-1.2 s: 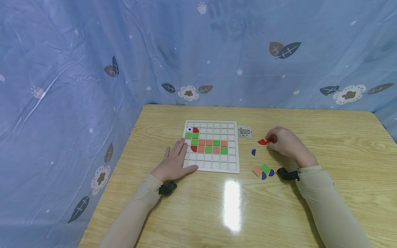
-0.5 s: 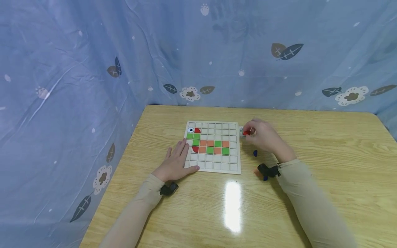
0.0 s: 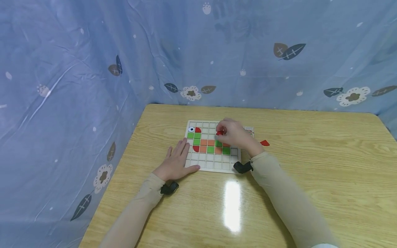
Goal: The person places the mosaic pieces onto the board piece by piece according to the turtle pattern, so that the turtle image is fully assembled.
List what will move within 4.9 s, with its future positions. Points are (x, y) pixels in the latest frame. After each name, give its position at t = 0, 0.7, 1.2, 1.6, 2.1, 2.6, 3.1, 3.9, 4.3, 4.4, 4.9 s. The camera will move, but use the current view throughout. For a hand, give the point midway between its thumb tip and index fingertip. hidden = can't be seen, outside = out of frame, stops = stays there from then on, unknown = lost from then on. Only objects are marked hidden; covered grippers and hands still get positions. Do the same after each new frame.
red quarter-circle piece: (220, 133) (206, 135) stops
right hand: (219, 135) (204, 138) (203, 137) (204, 138) (225, 141) (252, 143) (266, 163) (265, 173) stops

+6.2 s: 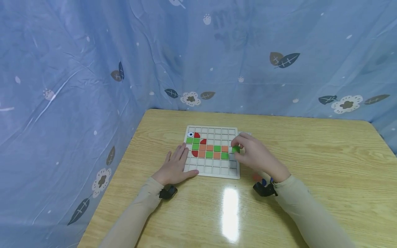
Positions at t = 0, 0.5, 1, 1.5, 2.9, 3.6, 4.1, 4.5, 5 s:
green square piece: (236, 149) (217, 141) (211, 141) stops
right hand: (236, 151) (216, 143) (209, 143) (209, 143) (223, 141) (257, 140) (264, 154) (258, 170) (257, 180)

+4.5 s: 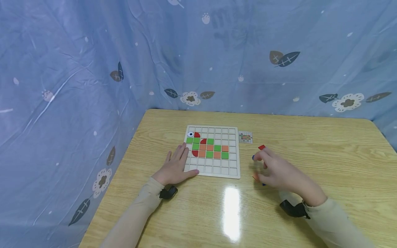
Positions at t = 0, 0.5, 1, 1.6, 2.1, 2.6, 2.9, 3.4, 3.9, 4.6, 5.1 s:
orange square piece: (256, 178) (258, 178) (255, 177) (253, 175) (247, 165) (235, 148) (227, 141) (219, 139) (217, 141) stops
right hand: (258, 169) (258, 180) (255, 179) (253, 179) (247, 168) (234, 152) (226, 145) (218, 143) (217, 144) (217, 144) (222, 143)

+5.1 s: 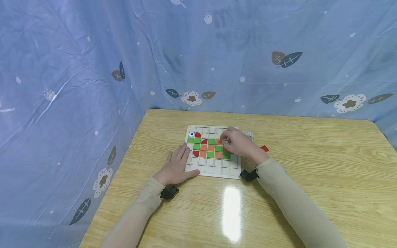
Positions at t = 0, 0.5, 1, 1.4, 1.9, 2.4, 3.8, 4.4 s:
red quarter-circle piece: (264, 148) (264, 148) (264, 148) (264, 148) (264, 147) (266, 145) (265, 147) (247, 137)
right hand: (223, 143) (231, 145) (247, 143) (264, 144) (265, 148) (263, 146) (264, 150) (247, 139)

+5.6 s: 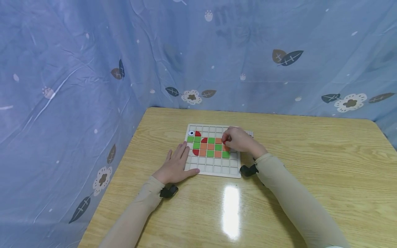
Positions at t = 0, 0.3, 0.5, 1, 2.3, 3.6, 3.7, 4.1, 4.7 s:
blue semicircle piece: (255, 157) (255, 157) (255, 157) (255, 157) (256, 157) (259, 160) (259, 160) (257, 157) (234, 145)
right hand: (225, 144) (225, 144) (226, 143) (237, 139) (254, 159) (259, 162) (258, 162) (256, 159) (236, 148)

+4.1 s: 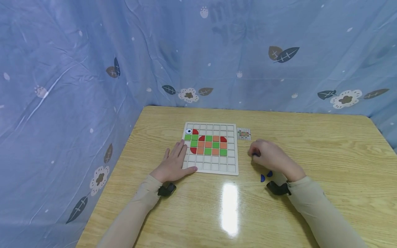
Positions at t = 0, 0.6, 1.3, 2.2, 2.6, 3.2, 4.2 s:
blue semicircle piece: (254, 154) (231, 143) stops
right hand: (254, 157) (233, 145) (231, 147) (253, 142) (260, 149) (260, 171) (260, 179)

